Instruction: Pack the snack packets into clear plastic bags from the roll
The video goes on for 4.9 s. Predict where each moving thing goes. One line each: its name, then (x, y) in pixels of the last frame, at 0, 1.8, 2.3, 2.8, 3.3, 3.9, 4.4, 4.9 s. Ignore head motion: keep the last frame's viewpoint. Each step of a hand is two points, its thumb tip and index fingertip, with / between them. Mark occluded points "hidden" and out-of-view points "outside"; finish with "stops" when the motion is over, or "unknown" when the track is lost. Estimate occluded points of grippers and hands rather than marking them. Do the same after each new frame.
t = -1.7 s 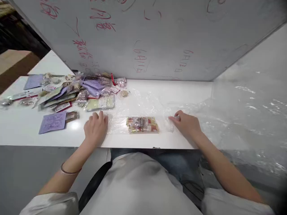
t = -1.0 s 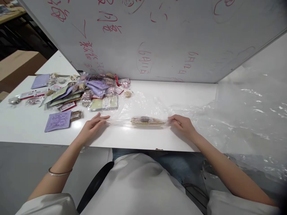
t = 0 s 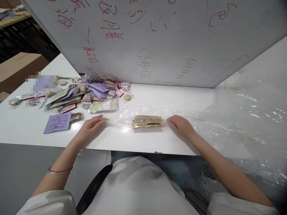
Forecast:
gold and red snack packets: (148, 122) (155, 115) (148, 116) (146, 114) (143, 114) (139, 109) (181, 113) (260, 61)
clear plastic bag: (143, 118) (160, 115) (159, 115) (154, 111) (144, 115) (140, 110) (182, 113) (262, 61)
left hand: (104, 121)/(107, 121) (144, 114)/(149, 109) (158, 117)/(155, 113) (156, 123)/(158, 117) (151, 122)/(151, 124) (141, 112)/(144, 109) (152, 108)/(157, 110) (153, 109)/(158, 114)

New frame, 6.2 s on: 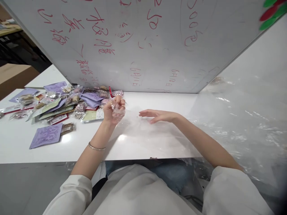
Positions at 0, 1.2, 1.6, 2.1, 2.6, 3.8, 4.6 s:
clear plastic bag: (137, 125) (138, 119) (134, 128) (137, 127) (140, 127) (145, 122) (142, 118)
purple snack packet: (92, 96) (92, 96) (92, 96) (93, 97) (112, 94) (144, 123) (145, 122)
right hand: (148, 122)/(139, 114) (164, 86)/(166, 84) (140, 117)/(142, 106) (140, 118)/(140, 107) (139, 116)/(139, 102) (149, 141)/(149, 142) (158, 112)/(159, 115)

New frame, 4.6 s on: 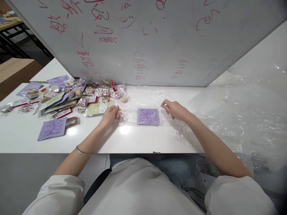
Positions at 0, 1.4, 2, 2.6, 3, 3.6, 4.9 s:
clear plastic bag: (146, 112) (144, 111) (145, 117) (146, 111) (146, 115) (139, 113) (144, 115)
purple snack packet: (148, 116) (146, 114) (149, 117) (151, 110) (147, 115) (146, 113) (144, 116)
left hand: (120, 105)/(120, 110) (116, 116)/(119, 114) (120, 119)/(119, 107) (120, 111)/(120, 111) (120, 110)/(120, 107) (155, 122)/(156, 112) (138, 124)/(146, 113)
right hand: (162, 106)/(163, 109) (170, 116)/(163, 116) (172, 117)/(168, 108) (173, 111)/(171, 114) (170, 109)/(174, 107) (159, 105)/(158, 103) (148, 123)/(148, 109)

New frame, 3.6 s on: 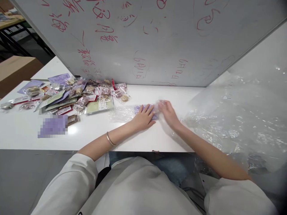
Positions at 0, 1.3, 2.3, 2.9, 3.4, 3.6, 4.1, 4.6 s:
clear plastic bag: hidden hidden (211, 101) (154, 96) (134, 107) (139, 105) (146, 103) (147, 115)
left hand: (154, 121)/(156, 112) (138, 123)/(146, 112) (147, 109)/(148, 107) (138, 101)/(144, 102) (131, 102)/(141, 100) (128, 100)/(131, 103) (139, 119)/(137, 130) (78, 111)/(68, 113)
right hand: (158, 104)/(158, 102) (148, 122)/(148, 108) (215, 84)/(223, 91) (160, 106)/(158, 105) (149, 108)/(147, 106) (157, 99)/(157, 105) (175, 59)/(169, 59) (157, 77)/(152, 78)

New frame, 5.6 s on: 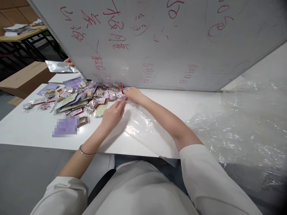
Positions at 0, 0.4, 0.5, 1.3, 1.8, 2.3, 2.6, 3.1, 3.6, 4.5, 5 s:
clear plastic bag: (146, 128) (154, 132) (154, 133) (152, 131) (158, 127) (160, 125) (159, 130) (152, 131) (152, 131) (152, 135) (145, 130)
small round gold snack packet: hidden (140, 119) (142, 119) (141, 125) (141, 125) (141, 125) (141, 125) (140, 123) (144, 121) (147, 110) (141, 112)
small round pink snack packet: hidden (143, 92) (149, 109) (153, 123) (154, 124) (154, 124) (154, 124) (152, 124) (157, 121) (160, 105) (149, 118)
left hand: (124, 108)/(127, 105) (140, 128)/(145, 121) (142, 130)/(146, 121) (135, 109)/(132, 104) (142, 101)/(144, 99) (141, 108)/(142, 109) (130, 117)/(131, 121) (140, 131)/(143, 118) (140, 126)/(141, 121) (148, 113)/(148, 112) (137, 115)/(145, 112)
right hand: (127, 96)/(125, 93) (146, 100)/(142, 97) (154, 113)/(149, 110) (163, 128)/(160, 127) (175, 104)/(181, 108) unknown

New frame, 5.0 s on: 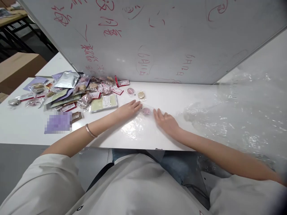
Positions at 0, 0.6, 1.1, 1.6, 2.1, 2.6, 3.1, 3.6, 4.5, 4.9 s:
clear plastic bag: (141, 124) (139, 120) (141, 112) (143, 111) (141, 116) (145, 118) (151, 112) (151, 109) (154, 114) (152, 115)
small round gold snack packet: (136, 105) (131, 107) (133, 111) (138, 113) (140, 117) hidden hidden hidden hidden hidden
small round pink snack packet: (146, 112) (140, 110) (143, 111) (147, 110) (146, 109) (146, 112) (147, 112) (147, 109) (153, 111) (153, 115)
left hand: (133, 110)/(141, 106) (128, 111)/(136, 99) (125, 111)/(131, 105) (131, 119)/(131, 107) (141, 123)/(138, 117) (132, 133)/(143, 125) (143, 117)/(138, 123) (145, 125)/(152, 121) (147, 125)/(154, 123) (147, 118)/(146, 113)
right hand: (162, 117)/(153, 110) (149, 118)/(149, 104) (157, 115)/(146, 109) (157, 114)/(158, 106) (150, 109)/(144, 96) (154, 132)/(139, 117) (147, 136)/(144, 118) (148, 116)/(151, 120) (153, 108)/(151, 105) (153, 115)/(147, 117)

